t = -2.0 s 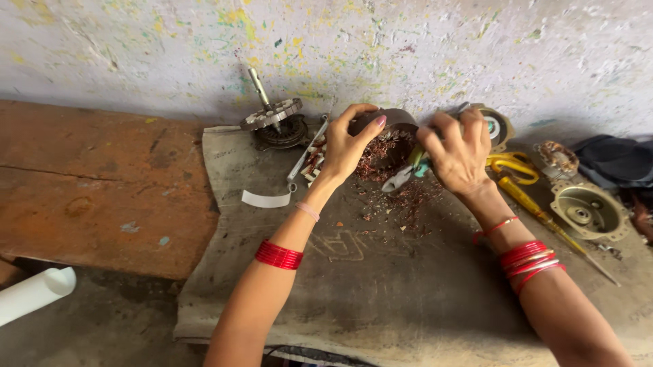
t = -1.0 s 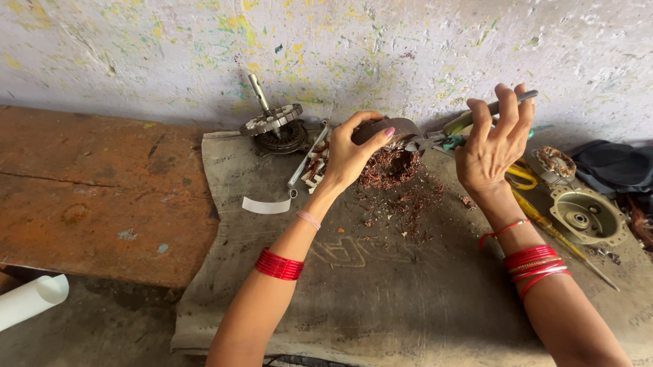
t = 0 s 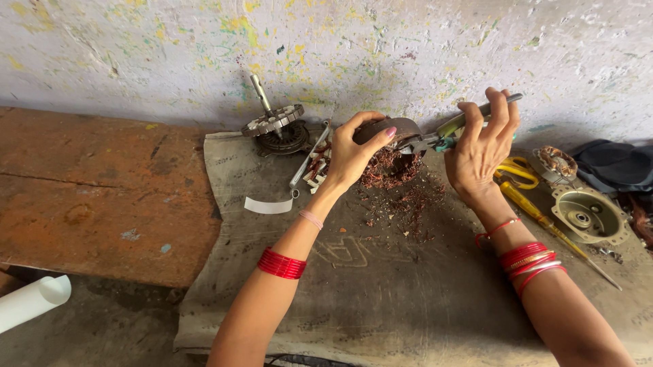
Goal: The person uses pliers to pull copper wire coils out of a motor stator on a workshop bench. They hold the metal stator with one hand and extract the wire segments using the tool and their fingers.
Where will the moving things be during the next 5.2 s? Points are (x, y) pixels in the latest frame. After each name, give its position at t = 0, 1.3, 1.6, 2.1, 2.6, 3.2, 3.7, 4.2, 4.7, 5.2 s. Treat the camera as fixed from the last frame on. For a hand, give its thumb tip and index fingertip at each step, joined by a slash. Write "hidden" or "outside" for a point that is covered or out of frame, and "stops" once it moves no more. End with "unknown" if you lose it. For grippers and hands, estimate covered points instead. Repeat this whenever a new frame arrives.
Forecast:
green-handled pliers: (448, 136) (438, 141) (436, 146) (434, 151) (439, 149) (496, 152) (467, 139) (471, 134) stops
left hand: (392, 133)/(385, 120) (388, 139)/(381, 123) (390, 143)/(381, 126) (389, 147)/(380, 137) (390, 143)/(378, 139) (388, 144)/(380, 131) (386, 141)/(380, 131) (377, 139)/(374, 128) (380, 140)/(376, 134) (381, 139)/(377, 132)
right hand: (462, 129)/(462, 103) (442, 145)/(449, 119) (439, 138)/(447, 124) (434, 152)/(431, 137) (447, 139)/(453, 128) (482, 143)/(508, 135) (470, 143)/(485, 113) (483, 136)/(496, 117) (480, 129)/(494, 118) (475, 120)/(488, 117)

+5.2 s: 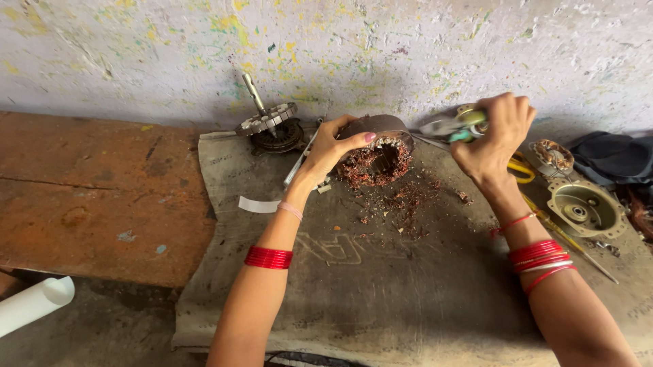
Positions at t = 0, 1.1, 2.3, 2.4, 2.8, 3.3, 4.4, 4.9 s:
green-handled pliers: (464, 126) (448, 143) (440, 148) (439, 148) (437, 149) (445, 142) (460, 133) (457, 131)
left hand: (370, 137)/(367, 130) (370, 140)/(369, 126) (350, 158)/(367, 120) (353, 158)/(368, 119) (363, 159)/(367, 120) (355, 155)/(363, 114) (377, 145)/(368, 121) (373, 145)/(368, 124)
right hand: (465, 116)/(478, 112) (451, 132)/(455, 130) (446, 152)/(445, 132) (443, 152)/(443, 133) (441, 152)/(442, 133) (449, 146)/(447, 126) (460, 131)/(464, 115) (478, 123)/(462, 97)

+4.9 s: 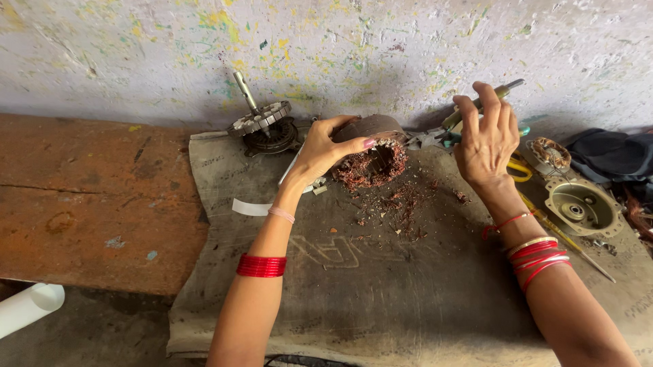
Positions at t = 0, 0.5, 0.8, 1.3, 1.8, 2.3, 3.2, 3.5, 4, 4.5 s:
round motor stator with copper windings: (370, 150) (372, 150) (373, 150) (377, 150) (380, 149) (383, 148) (393, 146) (392, 150) (375, 147) (369, 148)
green-handled pliers: (454, 131) (456, 133) (455, 134) (455, 132) (454, 131) (460, 122) (453, 120) (451, 128) (450, 136) (436, 151)
left hand: (369, 146)/(363, 124) (369, 144)/(365, 126) (374, 143)/(368, 125) (381, 138)/(367, 120) (384, 133)/(378, 121) (410, 126)/(399, 126) (418, 124)/(390, 129) (422, 126)/(386, 135) (394, 124)/(390, 119) (372, 131)/(372, 116)
right hand: (476, 122)/(460, 95) (465, 119)/(463, 102) (466, 121)/(457, 100) (469, 134)/(461, 96) (466, 115)/(453, 98) (461, 111)/(440, 95) (450, 124)/(419, 107) (444, 120)/(432, 102) (462, 132)/(467, 124) (452, 166)/(436, 137)

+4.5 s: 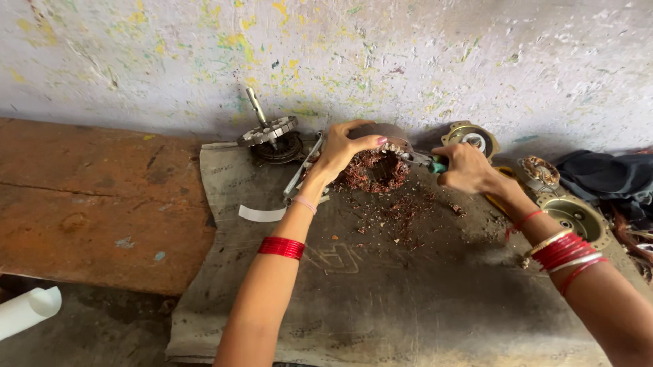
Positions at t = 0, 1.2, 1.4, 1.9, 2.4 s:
green-handled pliers: (437, 163) (444, 183) (447, 173) (444, 168) (439, 165)
right hand: (451, 177)/(436, 151) (452, 204)/(452, 187) (439, 181)/(461, 167) (435, 177)/(459, 148) (446, 175)/(453, 154)

